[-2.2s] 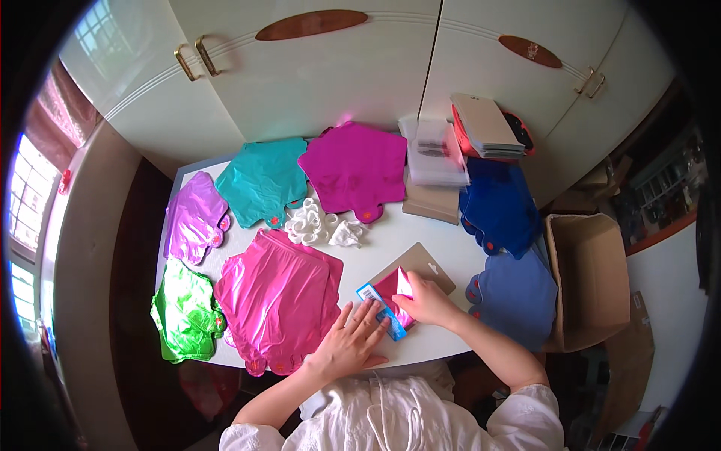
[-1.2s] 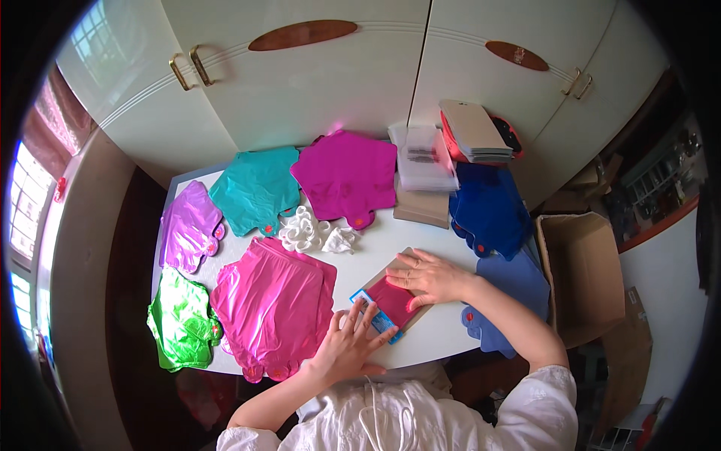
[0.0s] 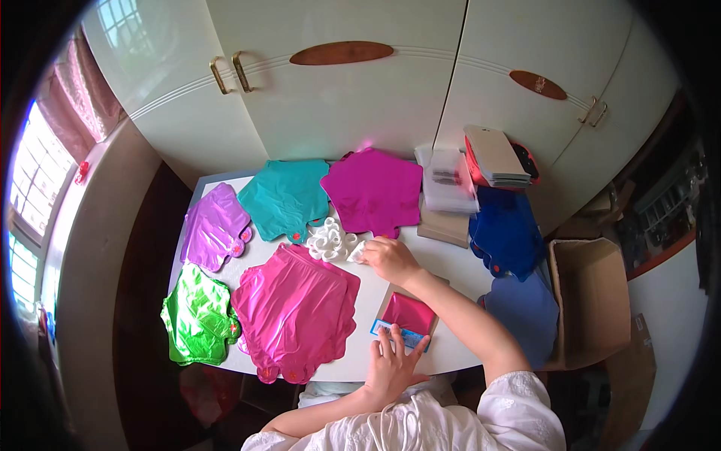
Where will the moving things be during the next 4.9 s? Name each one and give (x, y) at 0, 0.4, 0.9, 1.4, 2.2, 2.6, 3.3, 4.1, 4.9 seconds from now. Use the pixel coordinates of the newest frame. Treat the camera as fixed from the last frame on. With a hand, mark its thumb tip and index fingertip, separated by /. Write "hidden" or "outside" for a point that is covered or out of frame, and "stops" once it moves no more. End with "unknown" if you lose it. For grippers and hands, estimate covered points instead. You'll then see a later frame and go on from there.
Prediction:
small white ribbon coil: hidden (331, 254) (410, 292) (409, 300) hidden hidden hidden hidden hidden
left hand: (424, 378)/(429, 335) (423, 371)/(425, 333) (421, 372)/(424, 334) (418, 372)/(422, 336) (419, 371)/(421, 336) (417, 370)/(421, 338) (406, 357)/(420, 337) (399, 344)/(426, 328) (406, 336)/(424, 320)
right hand: (365, 264)/(364, 259) (338, 260)/(342, 256) (415, 289)/(419, 286) (409, 303)/(412, 292) (412, 309)/(405, 309) (408, 310)/(402, 310) (410, 310)/(411, 298) (449, 213)/(446, 192) (458, 207)/(461, 205)

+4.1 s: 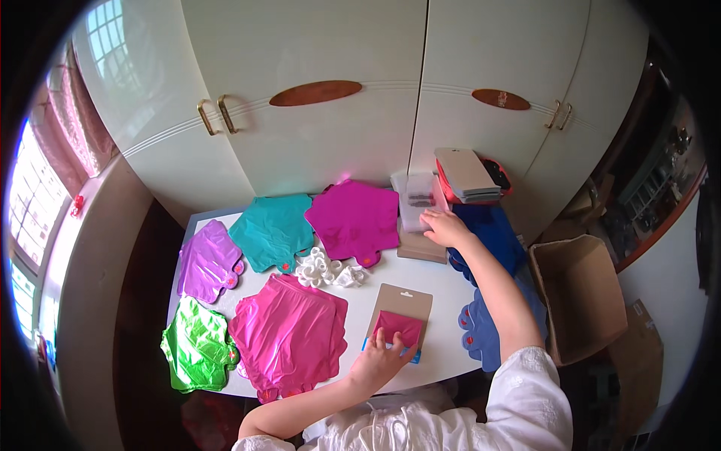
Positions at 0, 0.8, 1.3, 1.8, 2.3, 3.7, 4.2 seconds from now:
folded pink foil balloon: (398, 329) (398, 326) (383, 338) (383, 349) (392, 353) (397, 330) (393, 321)
brown backing card with blue flap: (399, 321) (399, 320) (385, 329) (385, 340) (392, 345) (399, 323) (394, 313)
clear plastic bag: (421, 203) (425, 209) (442, 279) (440, 290) (420, 294) (401, 312) (395, 307)
left hand: (390, 360)/(414, 342) (396, 352)/(411, 335) (379, 362)/(394, 339) (379, 373)/(396, 355) (387, 379)/(406, 361) (393, 354)/(410, 334) (390, 354)/(403, 329)
right hand: (426, 234)/(422, 215) (433, 227)/(436, 225) (432, 320)/(434, 309) (433, 316)/(433, 312) (407, 318)/(408, 315) (432, 326)/(417, 317) (410, 346)/(402, 338)

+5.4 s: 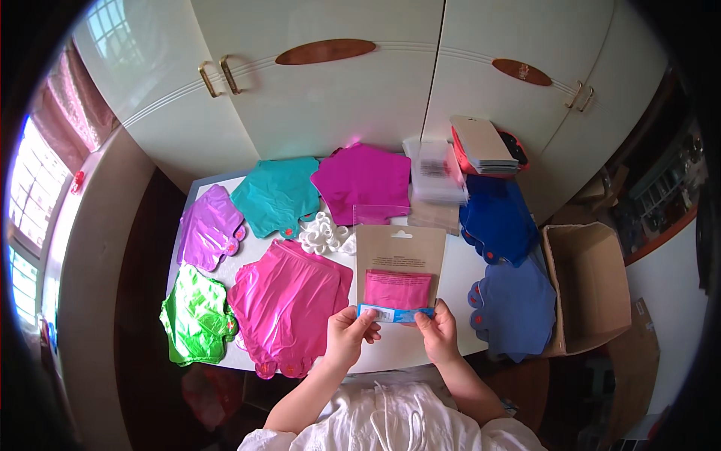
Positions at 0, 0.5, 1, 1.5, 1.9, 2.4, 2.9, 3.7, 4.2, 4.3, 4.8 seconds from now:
folded pink foil balloon: (397, 290) (389, 291) (388, 295) (386, 292) (384, 287) (388, 288) (386, 320) (385, 322) (396, 304) stops
brown backing card with blue flap: (399, 274) (389, 274) (387, 280) (384, 276) (381, 271) (390, 272) (397, 307) (399, 315) (402, 296) stops
clear plastic bag: (399, 268) (390, 270) (387, 275) (384, 273) (381, 271) (390, 272) (398, 307) (399, 315) (402, 296) stops
left hand: (369, 309)/(373, 317) (379, 319)/(377, 310) (381, 321)/(376, 312) (378, 320)/(375, 312) (378, 317)/(376, 315) (377, 321)/(381, 316) (362, 342)/(365, 339) (356, 335)/(358, 334) (367, 328)/(362, 312) (369, 329)/(374, 314) (365, 333)/(375, 320)
right hand: (418, 312)/(416, 308) (413, 314)/(414, 311) (410, 306)/(409, 306) (419, 310)/(406, 311) (412, 314)/(404, 315) (404, 320)/(401, 318) (449, 291)/(443, 290) (458, 314)/(445, 306) (427, 282)/(428, 269) (424, 284)/(423, 271) (425, 309)/(418, 303)

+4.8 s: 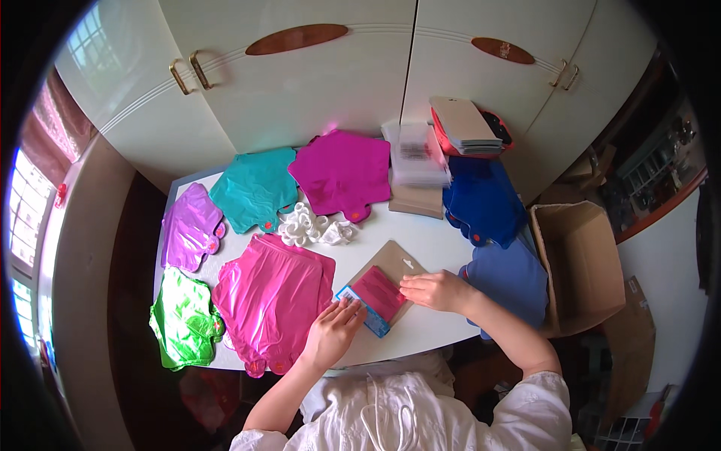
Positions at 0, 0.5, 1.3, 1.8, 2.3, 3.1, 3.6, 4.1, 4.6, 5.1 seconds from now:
thin white straw: hidden hidden (412, 203) (399, 347) (399, 329) (405, 302) (400, 280) (404, 278) (405, 285) (403, 284)
left hand: (352, 324)/(362, 310) (369, 331)/(376, 317) (371, 327)/(378, 310) (372, 324)/(374, 317) (374, 325)/(375, 319) (378, 322)/(375, 317) (377, 323)/(373, 318) (376, 328)/(378, 319) (370, 333)/(377, 321) (370, 333)/(377, 322)
right hand: (413, 296)/(405, 290) (409, 245)/(405, 238) (424, 220)/(425, 213) (407, 357)/(402, 354) (403, 340)/(400, 334) (408, 333)/(406, 316) (407, 319)/(397, 304) (407, 317)/(400, 303) (410, 293)/(403, 280) (395, 282)/(399, 259)

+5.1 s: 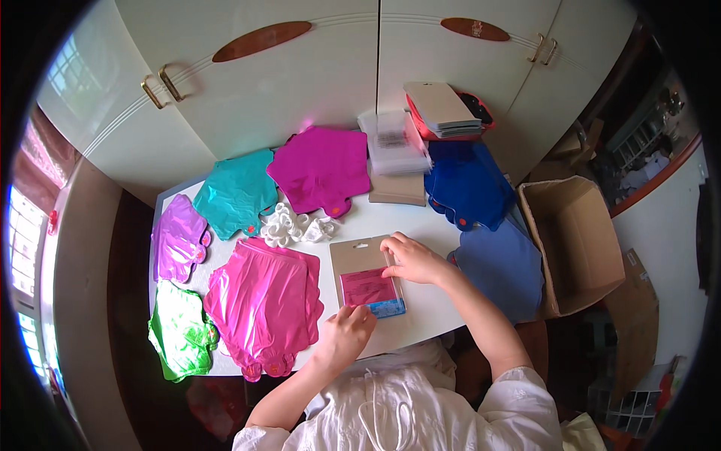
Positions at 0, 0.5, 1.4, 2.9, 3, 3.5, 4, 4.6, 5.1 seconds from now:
folded pink foil balloon: (368, 286) (372, 287) (368, 286) (366, 310) (365, 309) (359, 304) (378, 295) (517, 250) hidden
brown backing card with blue flap: (367, 278) (370, 279) (367, 278) (363, 301) (362, 300) (356, 290) (376, 278) (524, 239) hidden
clear plastic bag: (367, 281) (370, 280) (367, 281) (363, 301) (362, 300) (356, 290) (376, 278) (524, 239) hidden
thin white straw: (392, 276) (397, 280) (392, 273) (389, 295) (388, 294) (384, 286) (410, 276) (546, 254) hidden
left hand: (362, 328)/(368, 316) (362, 326)/(366, 319) (403, 327)/(398, 325) (346, 344)/(342, 345) (347, 343)/(340, 339) (351, 333)/(337, 324) (359, 319)/(358, 321) (398, 308)/(409, 309) (304, 333)/(320, 329)
right hand: (383, 275)/(386, 251) (387, 286)/(388, 258) (392, 307)/(381, 289) (395, 337)/(398, 327) (393, 336)/(395, 321) (386, 320)/(399, 286) (409, 313)/(408, 324) (534, 280)/(531, 280) (563, 285)/(559, 280)

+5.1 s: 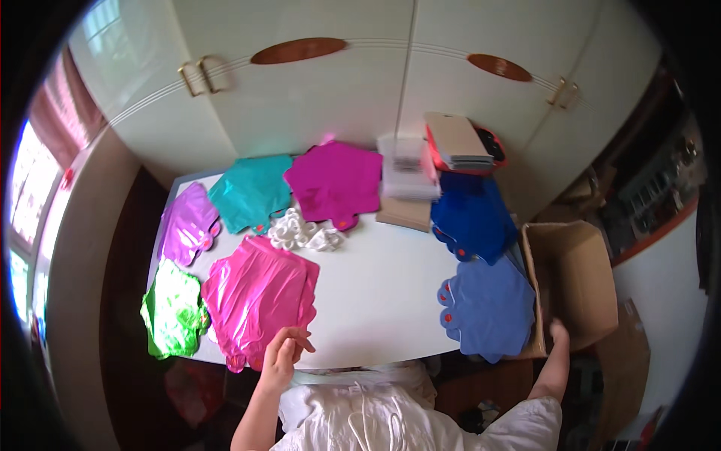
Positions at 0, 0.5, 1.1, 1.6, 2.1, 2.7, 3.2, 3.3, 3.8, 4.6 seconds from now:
pink star foil balloon: (260, 299) (260, 299) (265, 293) (264, 296) (267, 270) (380, 295) (381, 306) stops
left hand: (294, 333)/(310, 333) (217, 382)/(219, 378) (240, 380)/(244, 383) (187, 359)/(188, 355) (247, 334)/(242, 311) (262, 309)/(257, 292) (324, 252)/(323, 252) (325, 251)/(324, 253) (369, 263)/(368, 261) (447, 304)/(454, 295)
right hand: (555, 328)/(552, 323) (526, 271)/(530, 255) (242, 354)/(238, 341) (239, 340)/(248, 334) (294, 253)/(287, 259) (347, 349)/(354, 338) (338, 346)/(344, 339) (333, 347)/(345, 335) (455, 293)/(465, 295) (487, 298)/(490, 301)

